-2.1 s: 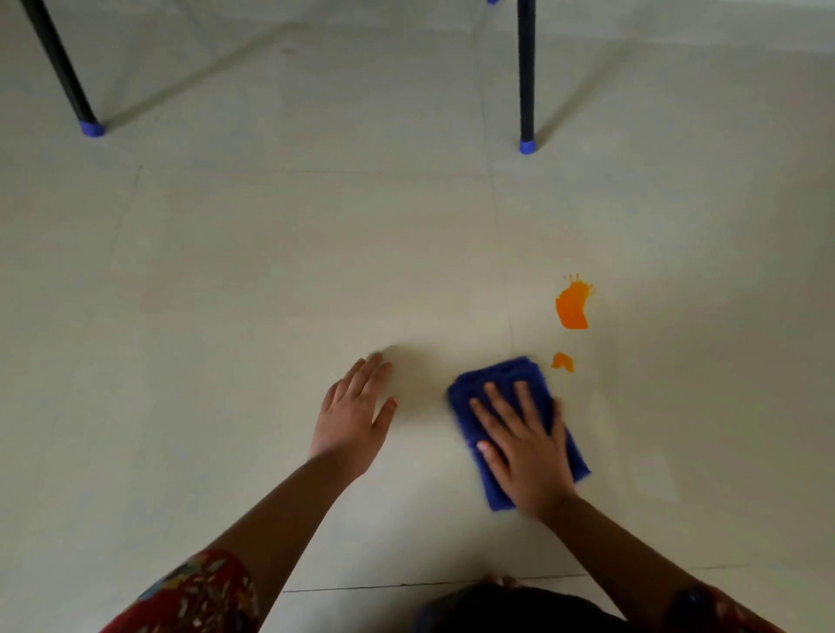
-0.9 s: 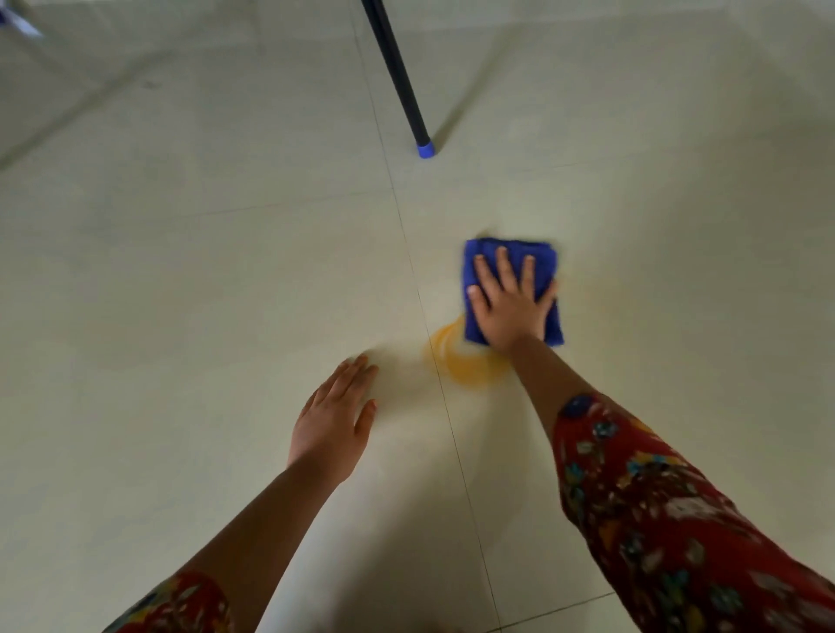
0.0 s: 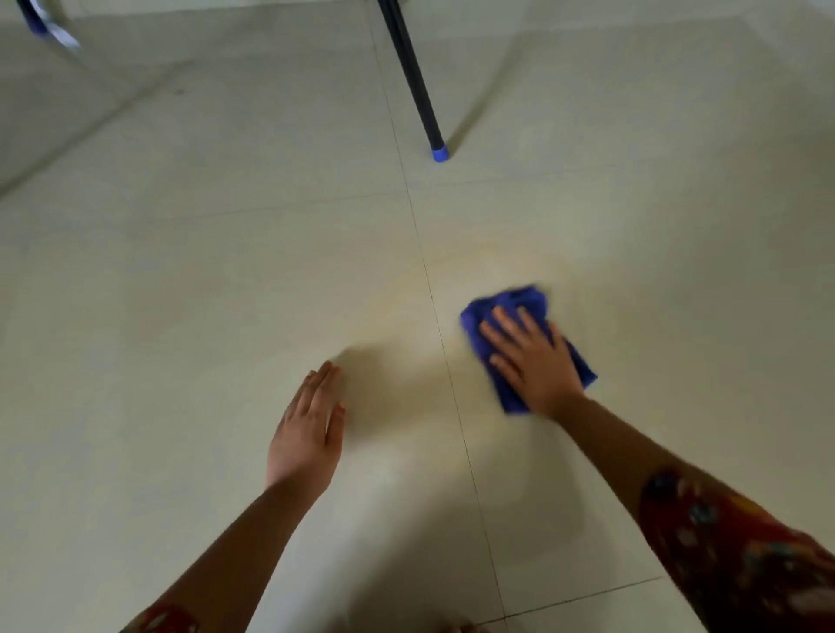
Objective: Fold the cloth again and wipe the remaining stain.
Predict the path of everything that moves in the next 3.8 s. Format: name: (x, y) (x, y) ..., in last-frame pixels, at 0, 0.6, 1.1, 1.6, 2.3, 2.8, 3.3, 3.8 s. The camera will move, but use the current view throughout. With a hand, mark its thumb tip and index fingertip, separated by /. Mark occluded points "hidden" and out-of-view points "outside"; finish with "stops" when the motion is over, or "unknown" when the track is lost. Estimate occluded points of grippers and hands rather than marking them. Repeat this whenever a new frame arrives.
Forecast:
blue cloth: (524, 350) (462, 301) (313, 340) (576, 355) (559, 389) (488, 351) (428, 313) (359, 284)
left hand: (339, 404)/(337, 363) (276, 410)/(269, 378) (282, 407)/(270, 376) (374, 410)/(373, 374) (328, 442)/(320, 403) (274, 458)/(262, 419) (260, 442)/(250, 406) (292, 385)/(288, 355)
right hand: (494, 357)/(485, 323) (431, 309)/(428, 281) (288, 363)/(275, 339) (544, 346)/(556, 314) (522, 370)/(543, 340) (449, 353)/(458, 321) (393, 321)/(396, 290) (330, 296)/(326, 268)

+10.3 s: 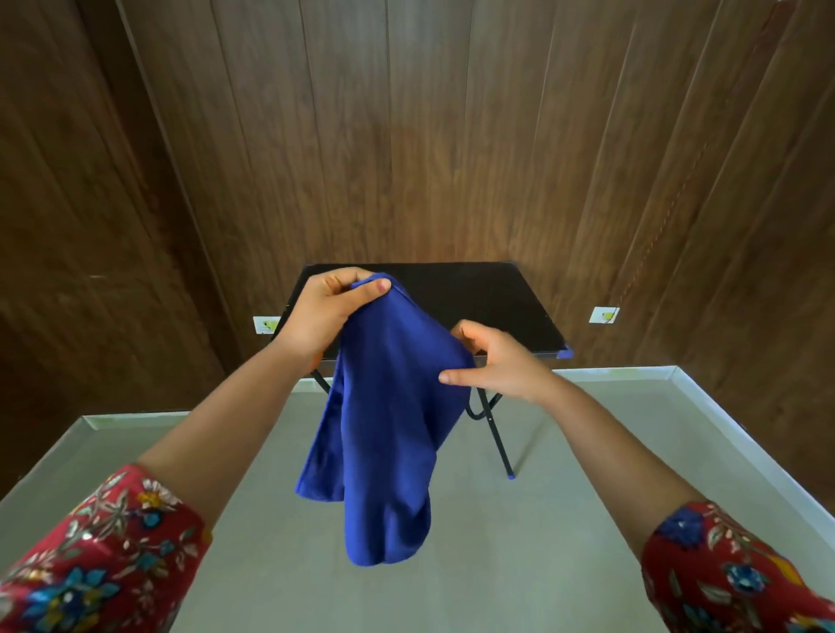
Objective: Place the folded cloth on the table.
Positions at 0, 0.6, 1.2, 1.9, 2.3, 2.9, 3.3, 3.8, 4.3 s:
blue cloth: (388, 411) (426, 375) (409, 507) (409, 419) (401, 475) (413, 430) (392, 361) (398, 347) (398, 318)
left hand: (388, 283)/(392, 291) (352, 303)/(361, 314) (360, 461)/(356, 456) (356, 398)/(367, 403) (374, 468)/(370, 435) (361, 394)/(365, 395) (367, 329)/(402, 345) (393, 330)/(390, 342) (384, 321)/(390, 316)
right hand: (438, 377)/(450, 358) (474, 331)/(499, 315) (442, 463)/(439, 465) (457, 394)/(448, 394) (419, 481)/(426, 456) (454, 400)/(452, 404) (410, 317)/(396, 337) (413, 340)/(417, 344) (414, 321)/(407, 319)

